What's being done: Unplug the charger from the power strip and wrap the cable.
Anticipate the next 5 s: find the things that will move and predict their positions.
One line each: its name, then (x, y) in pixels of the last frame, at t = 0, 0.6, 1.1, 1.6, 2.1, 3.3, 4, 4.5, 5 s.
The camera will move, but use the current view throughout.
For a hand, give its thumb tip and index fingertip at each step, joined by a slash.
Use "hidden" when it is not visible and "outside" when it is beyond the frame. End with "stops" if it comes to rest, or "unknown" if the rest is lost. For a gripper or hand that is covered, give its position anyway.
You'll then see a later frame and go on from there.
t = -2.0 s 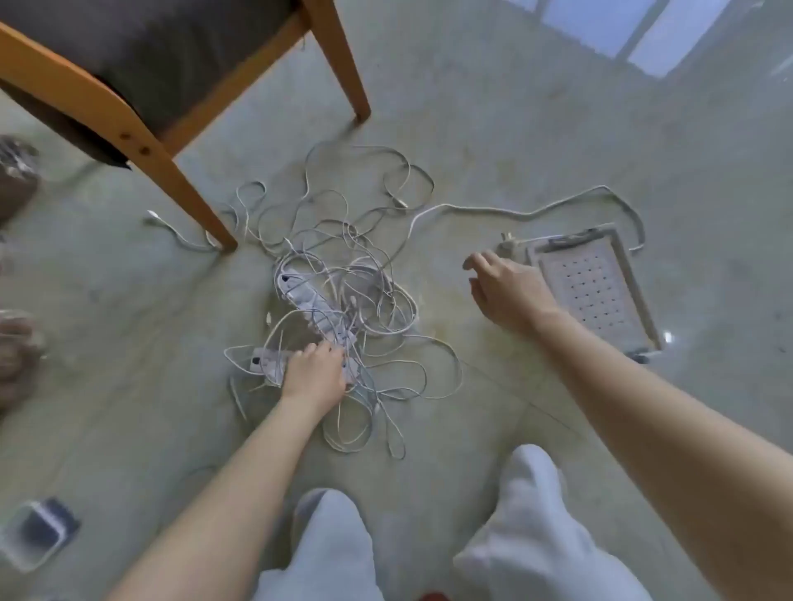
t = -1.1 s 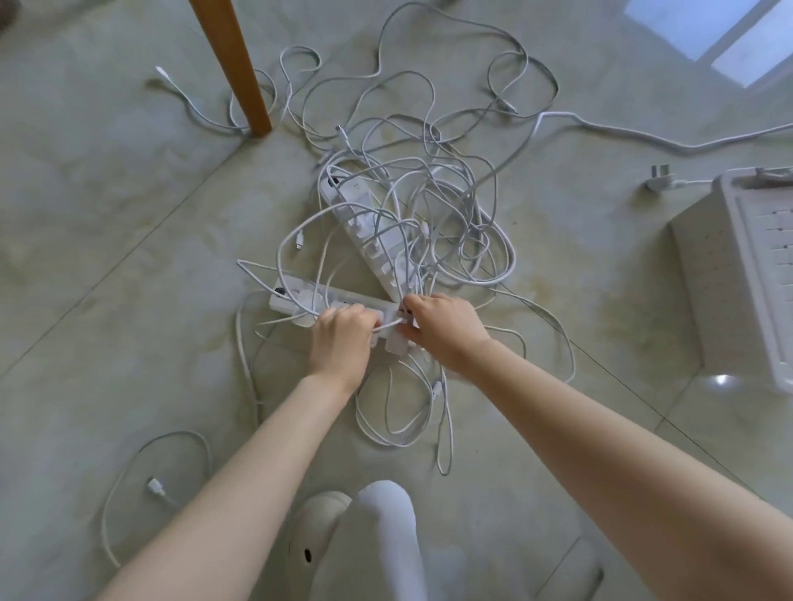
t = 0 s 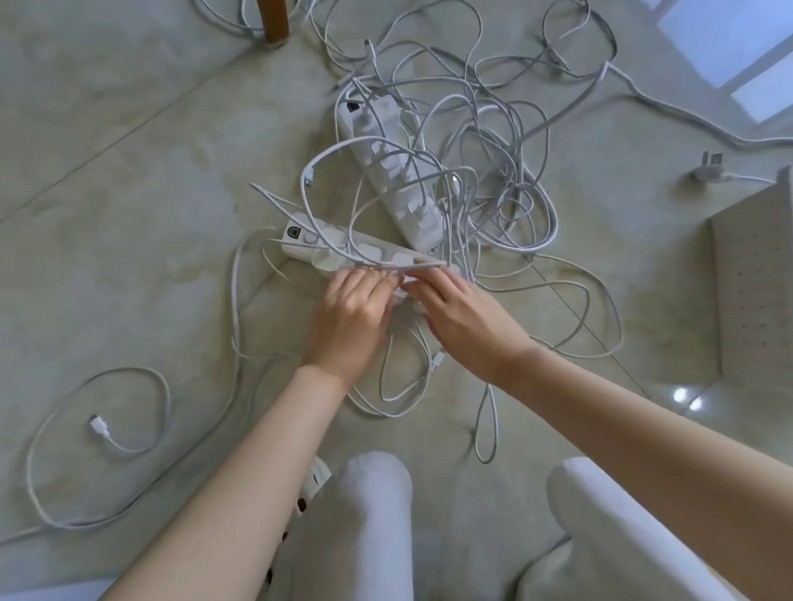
white charger with cable: (434, 291) (434, 281) (433, 287) (435, 290) (438, 299) (431, 295) (467, 314) (631, 390) hidden
white power strip: (364, 254) (362, 256) (360, 262) (364, 262) (360, 264) (359, 260) (368, 260) (414, 362) (414, 362)
left hand: (391, 287)/(393, 276) (382, 288)/(393, 276) (370, 286)/(371, 262) (392, 295)/(396, 263) (334, 330)/(357, 335) (393, 298)/(417, 255) (399, 302)/(405, 278) (624, 298)/(577, 339) unknown
right hand: (429, 304)/(411, 287) (424, 295)/(454, 282) (436, 308)/(456, 261) (415, 300)/(457, 262) (416, 314)/(441, 266) (420, 312)/(423, 265) (460, 335)/(461, 272) (582, 452)/(636, 304) unknown

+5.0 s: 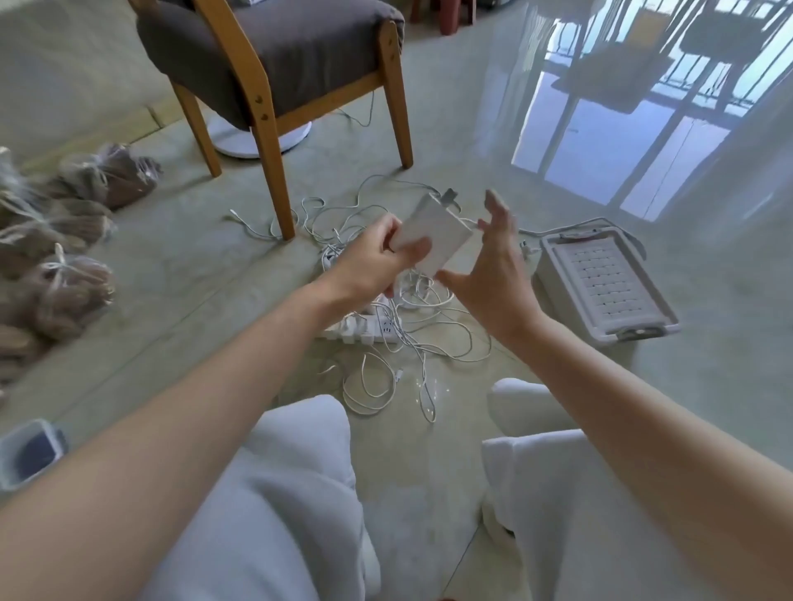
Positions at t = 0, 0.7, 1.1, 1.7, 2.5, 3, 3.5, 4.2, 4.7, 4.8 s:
white charger with cable: (432, 234) (376, 203) (353, 211) (373, 325) (373, 273) (378, 277) (360, 298) (385, 255) (404, 296) (406, 307)
left hand: (431, 236)/(412, 242) (369, 205)/(391, 216) (348, 209)/(380, 235) (374, 311)/(371, 328) (358, 262)/(399, 292) (366, 253)/(365, 292) (367, 290)/(339, 293) (369, 252)/(400, 264) (394, 268)/(398, 295) (402, 277)/(401, 301)
right hand: (431, 270)/(480, 197) (433, 283)/(423, 304) (433, 290)/(447, 315) (455, 274)/(486, 299) (375, 366)/(374, 370) (406, 301)/(447, 322) (386, 307)/(384, 328) (389, 351)/(385, 364) (418, 305)/(464, 307) (431, 293)/(470, 300)

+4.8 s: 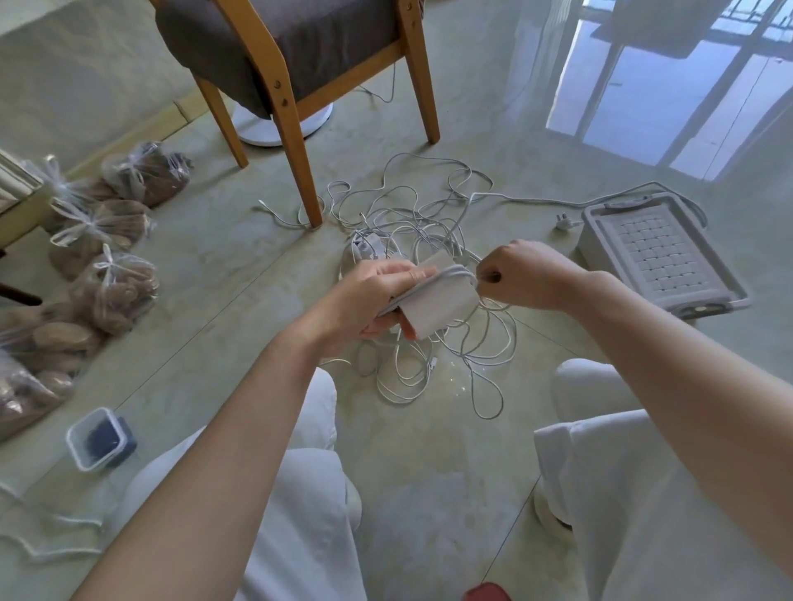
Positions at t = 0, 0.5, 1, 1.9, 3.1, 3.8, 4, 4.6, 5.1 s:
white charger with cable: (437, 299) (380, 268) (394, 258) (398, 291) (395, 259) (379, 255) (410, 319) (384, 288) (369, 262)
left hand: (432, 269)/(432, 293) (384, 265)/(355, 268) (382, 239)/(379, 268) (380, 269)/(386, 290) (379, 239)/(389, 272) (362, 248)/(389, 267) (399, 297)/(400, 319) (393, 275)/(361, 281) (378, 253)/(354, 261)
right hand: (464, 282)/(506, 287) (428, 268)/(441, 302) (387, 346)/(396, 350) (431, 282)/(452, 294) (393, 337)/(385, 333) (451, 307)/(470, 323) (450, 286)/(461, 292) (432, 300)/(435, 316) (421, 301)/(404, 312)

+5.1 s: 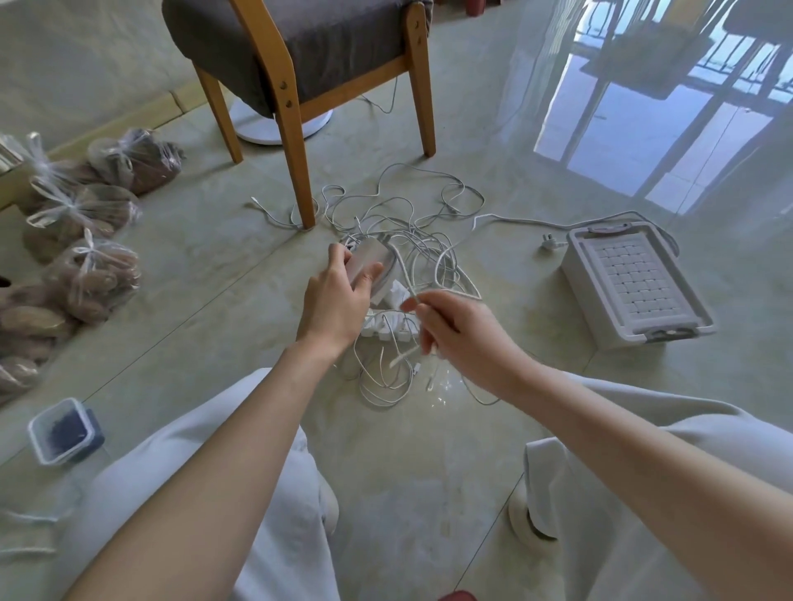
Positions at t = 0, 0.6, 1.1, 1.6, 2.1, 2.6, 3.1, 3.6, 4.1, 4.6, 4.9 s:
white charger with cable: (370, 265) (385, 232) (375, 333) (372, 259) (387, 254) (397, 300) (404, 314) (410, 304) (388, 288) (380, 298) (381, 290)
left hand: (379, 257)/(355, 263) (374, 235)/(404, 237) (378, 306)/(360, 324) (378, 250)/(353, 261) (365, 253)/(397, 269) (375, 280)/(400, 303) (388, 290)/(406, 330) (409, 258)/(425, 295) (393, 272)/(376, 286) stops
right hand: (419, 306)/(402, 316) (436, 361)/(445, 380) (452, 294)/(457, 315) (389, 346)/(388, 359) (400, 362)/(399, 377) (427, 303)/(424, 316) (405, 296)/(416, 325) (418, 279)/(423, 312) (442, 308)/(434, 314) (463, 282)/(453, 273) (473, 254)/(457, 245)

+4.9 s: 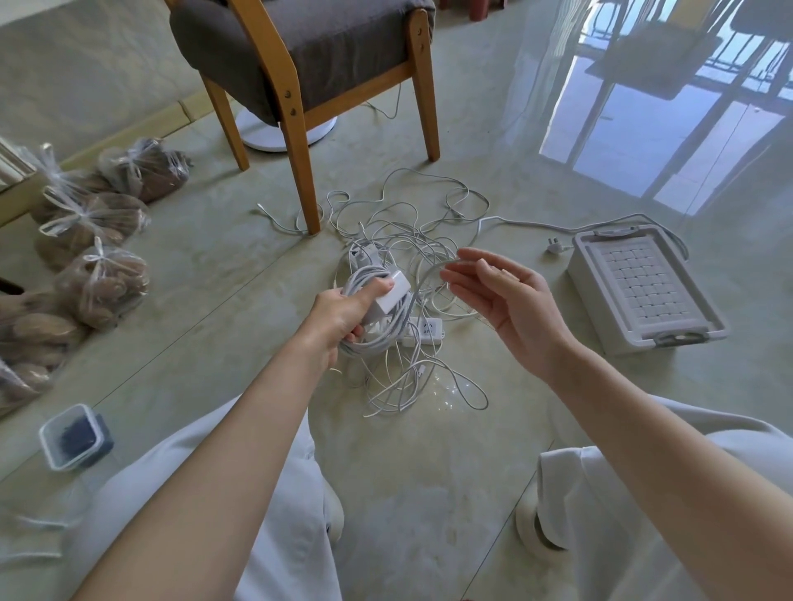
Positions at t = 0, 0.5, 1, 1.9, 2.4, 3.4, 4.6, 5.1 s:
white charger with cable: (384, 299) (392, 287) (403, 280) (421, 298) (423, 307) (415, 304) (464, 320) (444, 318)
left hand: (392, 279)/(376, 298) (395, 266)/(393, 290) (399, 259)/(414, 295) (424, 272)/(424, 305) (424, 283)/(423, 308) (414, 282)/(422, 292) (466, 298)/(464, 318) (444, 298)/(445, 324)
right hand: (475, 262)/(459, 253) (445, 298)/(437, 316) (428, 317)/(417, 332) (421, 309)/(442, 292) (427, 326)/(424, 319) (514, 341)/(500, 354) (470, 331)/(482, 335) (511, 296)/(514, 297)

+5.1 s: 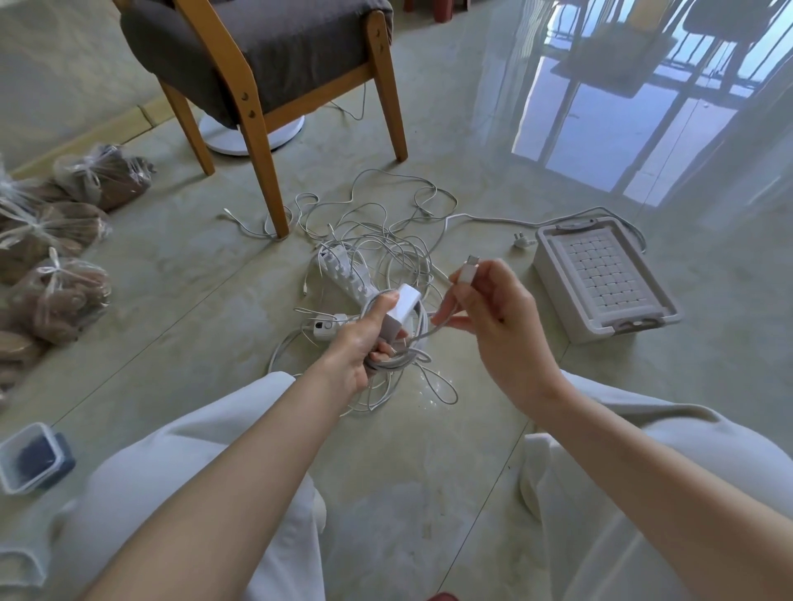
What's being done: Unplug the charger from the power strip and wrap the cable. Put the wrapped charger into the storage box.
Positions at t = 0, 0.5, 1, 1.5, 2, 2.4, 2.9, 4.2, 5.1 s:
white charger with cable: (396, 313) (404, 289) (402, 297) (396, 299) (410, 300) (388, 304) (420, 290) (489, 282) (521, 271)
lidded plastic storage box: (603, 279) (603, 279) (603, 279) (603, 279) (603, 279) (603, 279) (603, 279) (601, 258) (517, 286)
left hand: (399, 294)/(402, 319) (403, 269)/(411, 283) (399, 272)/(413, 301) (390, 272)/(399, 298) (426, 287)/(392, 283) (389, 283)/(377, 291) (442, 291)/(418, 266) (496, 281)/(477, 276) (532, 267)/(510, 271)
right hand: (455, 288)/(455, 288) (451, 330)/(434, 325) (430, 316)/(428, 307) (427, 313)/(424, 287) (438, 307)/(433, 310) (441, 283)/(432, 287) (483, 268)/(464, 276) (545, 287)/(561, 270) (545, 339)/(514, 323)

